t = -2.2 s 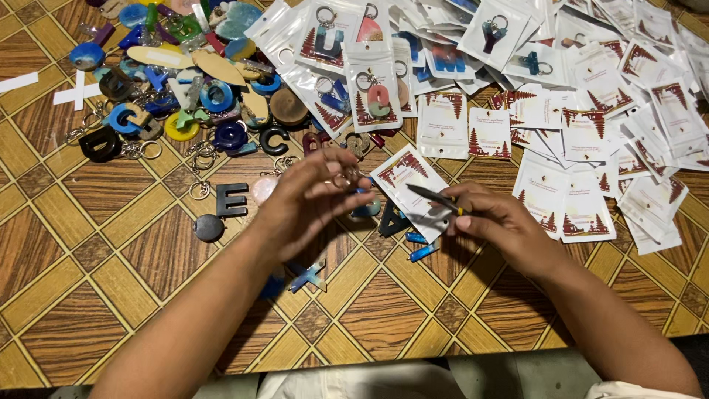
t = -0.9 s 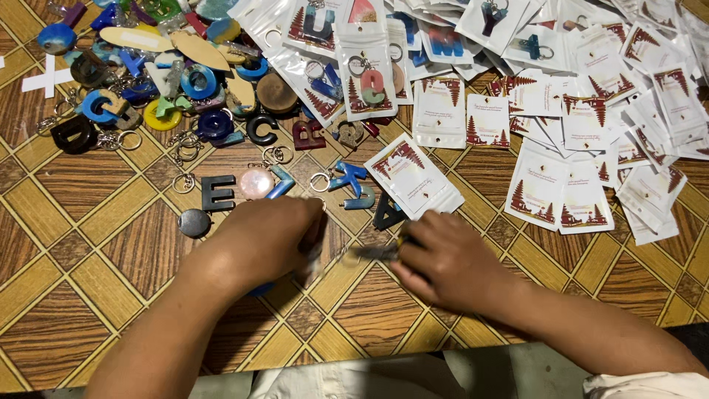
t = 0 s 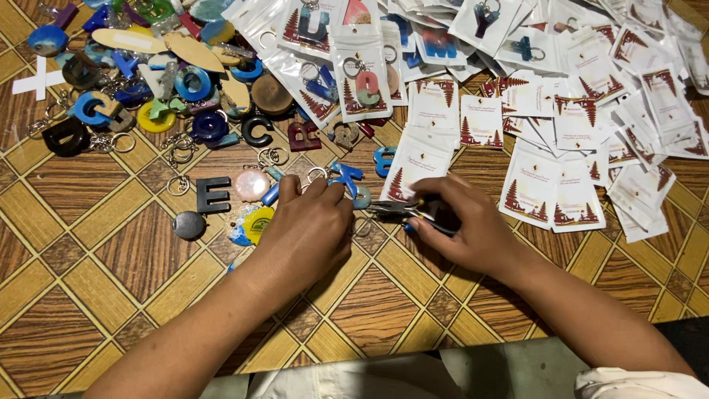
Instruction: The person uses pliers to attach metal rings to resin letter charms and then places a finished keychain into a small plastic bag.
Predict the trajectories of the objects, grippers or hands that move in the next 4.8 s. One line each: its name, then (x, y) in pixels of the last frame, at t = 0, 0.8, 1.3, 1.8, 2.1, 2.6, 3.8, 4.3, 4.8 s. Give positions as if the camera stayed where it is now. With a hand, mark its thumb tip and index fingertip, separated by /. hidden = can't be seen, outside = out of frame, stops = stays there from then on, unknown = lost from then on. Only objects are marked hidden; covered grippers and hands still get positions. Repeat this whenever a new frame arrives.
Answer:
black needle-nose pliers: (412, 209) (443, 158) (514, 128) (439, 198) (429, 223) (427, 218) (437, 209) (431, 220) (447, 205)
small white printed plastic bag: (417, 172) (407, 167) (486, 133) stops
metal key ring with chain: (361, 227) (373, 228) (375, 216) (378, 211) (383, 220) (382, 222) (381, 211) (389, 214) (388, 209)
left hand: (345, 235)/(340, 222) (368, 228)/(364, 219) (372, 215)/(376, 206) (375, 212)/(375, 198) (385, 218)/(375, 205) (385, 219)/(379, 210) (378, 209)/(374, 202) (385, 218)/(388, 222) (382, 205)/(388, 205)
right hand: (414, 220)/(413, 192) (450, 174)/(439, 164) (509, 136)/(511, 126) (438, 208)/(444, 184) (433, 234)/(434, 208) (435, 225)/(436, 204) (448, 217)/(442, 206) (437, 230)/(440, 207) (460, 228)/(454, 204)

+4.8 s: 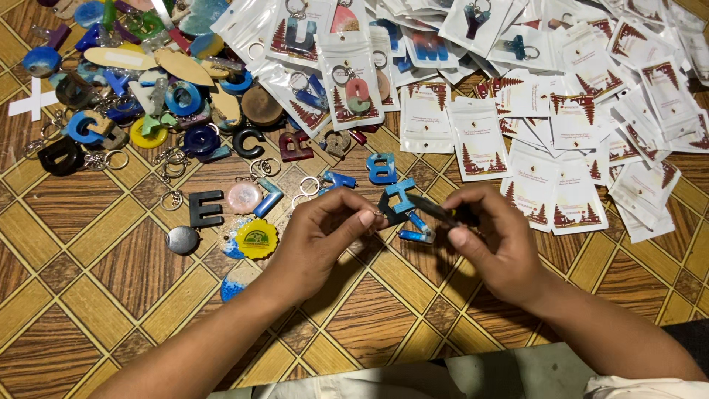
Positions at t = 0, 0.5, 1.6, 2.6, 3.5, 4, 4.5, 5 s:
black needle-nose pliers: (441, 213) (423, 228) (426, 217) (420, 225) (420, 233) (436, 214) (436, 211) (442, 207)
metal key ring with chain: (379, 219) (382, 221) (380, 219) (378, 223) (379, 239) (392, 234) (397, 214) (402, 200)
left hand: (373, 216)/(379, 215) (372, 216)/(380, 216) (374, 219)/(375, 215) (373, 220)/(375, 207) (374, 229)/(376, 227) (348, 218)/(350, 177) (340, 220)/(343, 179) (342, 188)/(355, 171)
right hand: (455, 237)/(449, 212) (435, 243)/(432, 217) (439, 229)/(430, 206) (425, 231)/(421, 214) (425, 238)/(426, 223) (440, 223)/(435, 209) (442, 218)/(436, 204) (453, 211)/(440, 208)

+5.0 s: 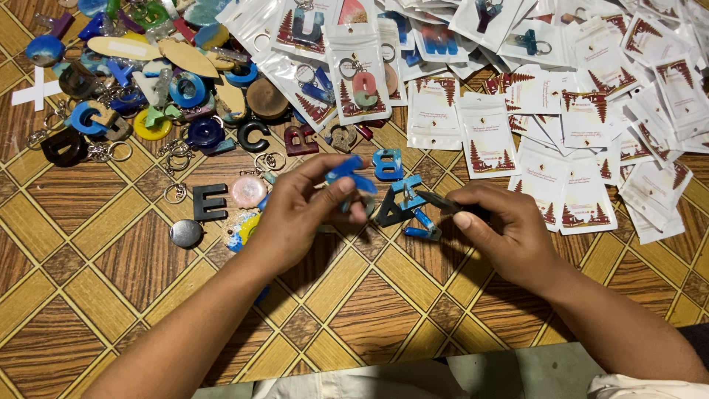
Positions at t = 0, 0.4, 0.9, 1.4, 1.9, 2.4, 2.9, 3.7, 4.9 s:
black needle-nose pliers: (449, 205) (437, 229) (437, 225) (442, 218) (427, 229) (424, 234) (421, 230) (420, 230) (413, 226)
blue resin letter K: (351, 175) (369, 207) (374, 211) (374, 215) (395, 214) hidden hidden hidden hidden
metal key ring with chain: (408, 197) (397, 231) (399, 229) (403, 212) (388, 222) (380, 228) (379, 222) (384, 222) (379, 216)
left hand: (347, 184)/(361, 167) (373, 213)/(374, 183) (375, 220)/(380, 193) (381, 233)/(378, 203) (385, 226)/(385, 216) (378, 227)/(379, 224) (376, 221)/(376, 218) (382, 221)/(376, 218) (378, 214)/(375, 212)
right hand: (460, 210)/(446, 206) (447, 228)/(428, 228) (452, 224)/(432, 227) (450, 224)/(436, 221) (432, 238)/(432, 219) (428, 240)/(431, 222) (423, 245)/(421, 220) (423, 250)/(421, 218) (420, 240)/(410, 218)

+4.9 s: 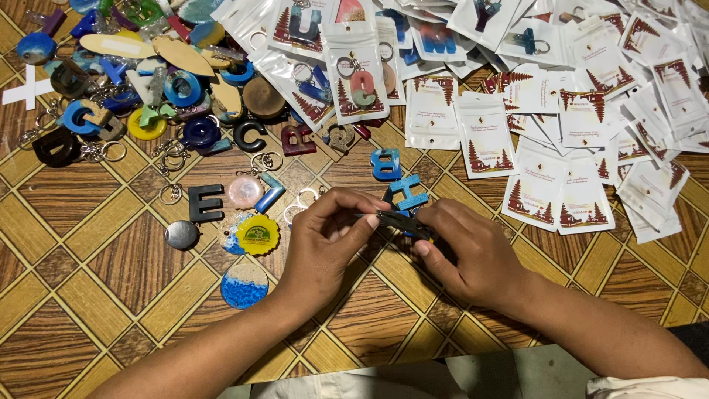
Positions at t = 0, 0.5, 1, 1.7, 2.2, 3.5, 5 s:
black needle-nose pliers: (412, 227) (416, 227) (415, 224) (417, 228) (418, 228) (421, 224) (412, 199)
blue resin letter K: hidden hidden hidden hidden hidden (363, 246) (365, 214)
metal key ring with chain: (378, 217) (375, 220) (370, 220) (370, 227) (373, 227) (376, 233) (380, 205)
right hand: (419, 241)/(409, 219) (421, 240)/(420, 218) (423, 239)/(423, 213) (424, 237)/(425, 221) (426, 236)/(426, 222) (426, 233)/(417, 214) (417, 204)/(419, 189)

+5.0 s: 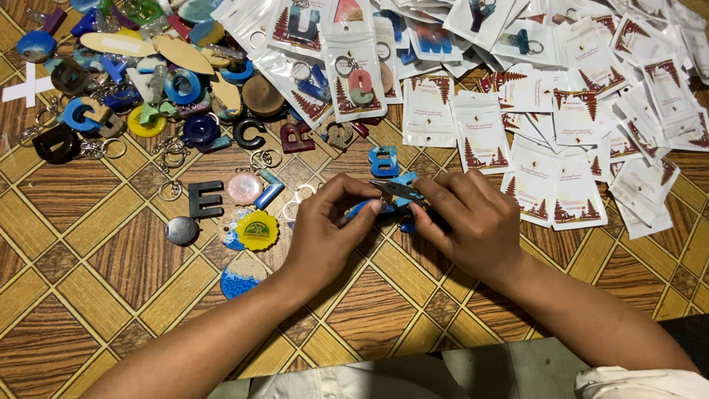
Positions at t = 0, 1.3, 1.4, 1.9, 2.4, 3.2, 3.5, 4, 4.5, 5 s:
black needle-nose pliers: (410, 195) (407, 197) (407, 196) (411, 191) (375, 309) (390, 245) (416, 263) (411, 265) (413, 240) (403, 232)
blue resin letter K: (363, 209) (373, 207) (376, 207) (349, 276) (349, 276) (352, 266) (347, 237) (347, 235) (344, 238) (356, 233)
metal key ring with chain: (379, 196) (367, 188) (369, 189) (369, 222) (370, 255) stops
left hand: (376, 205)/(376, 196) (359, 184)/(357, 176) (361, 187)/(359, 178) (357, 183)/(362, 190) (326, 158)/(337, 164) (338, 282)/(351, 252) (339, 259)/(336, 230) (339, 257)/(338, 228) (340, 251)/(356, 218) (353, 249)/(360, 224)
right hand: (415, 200)/(416, 185) (412, 211)/(415, 189) (410, 210)/(414, 189) (416, 200)/(419, 184) (370, 308)/(366, 297) (391, 263)/(387, 233) (419, 268)/(420, 251) (415, 271)/(417, 256) (419, 249)/(423, 233) (412, 241)/(409, 225)

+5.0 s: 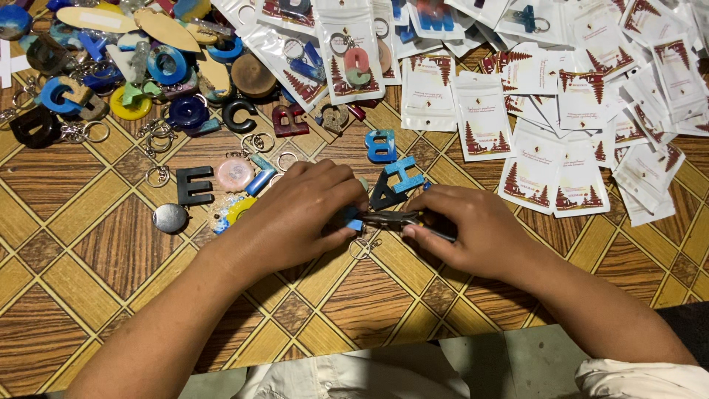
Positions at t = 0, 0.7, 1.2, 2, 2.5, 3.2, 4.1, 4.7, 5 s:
black needle-nose pliers: (401, 219) (420, 220) (425, 212) (432, 187) (430, 184) (418, 196) (416, 196) (416, 193) (414, 202)
blue resin letter K: (352, 221) (379, 206) (377, 198) (386, 172) (388, 176) (378, 190) (376, 190) (379, 186) (383, 205)
metal key ring with chain: (363, 247) (363, 247) (363, 247) (363, 247) (366, 232) (369, 212) (371, 198) (371, 188) (372, 208)
left hand: (349, 238)/(357, 211) (373, 229)/(362, 222) (375, 221)/(356, 213) (384, 257)/(362, 225) (368, 243)/(360, 236) (368, 201)/(358, 204) (374, 202)/(356, 208) (382, 201)/(359, 204) (370, 195)/(383, 182)
right hand: (410, 230)/(408, 213) (431, 226)/(417, 213) (435, 221)/(426, 209) (438, 193)/(433, 192) (440, 188)/(429, 183) (427, 202)/(417, 194) (424, 198)/(412, 197) (428, 197)/(414, 193) (423, 207)/(408, 208)

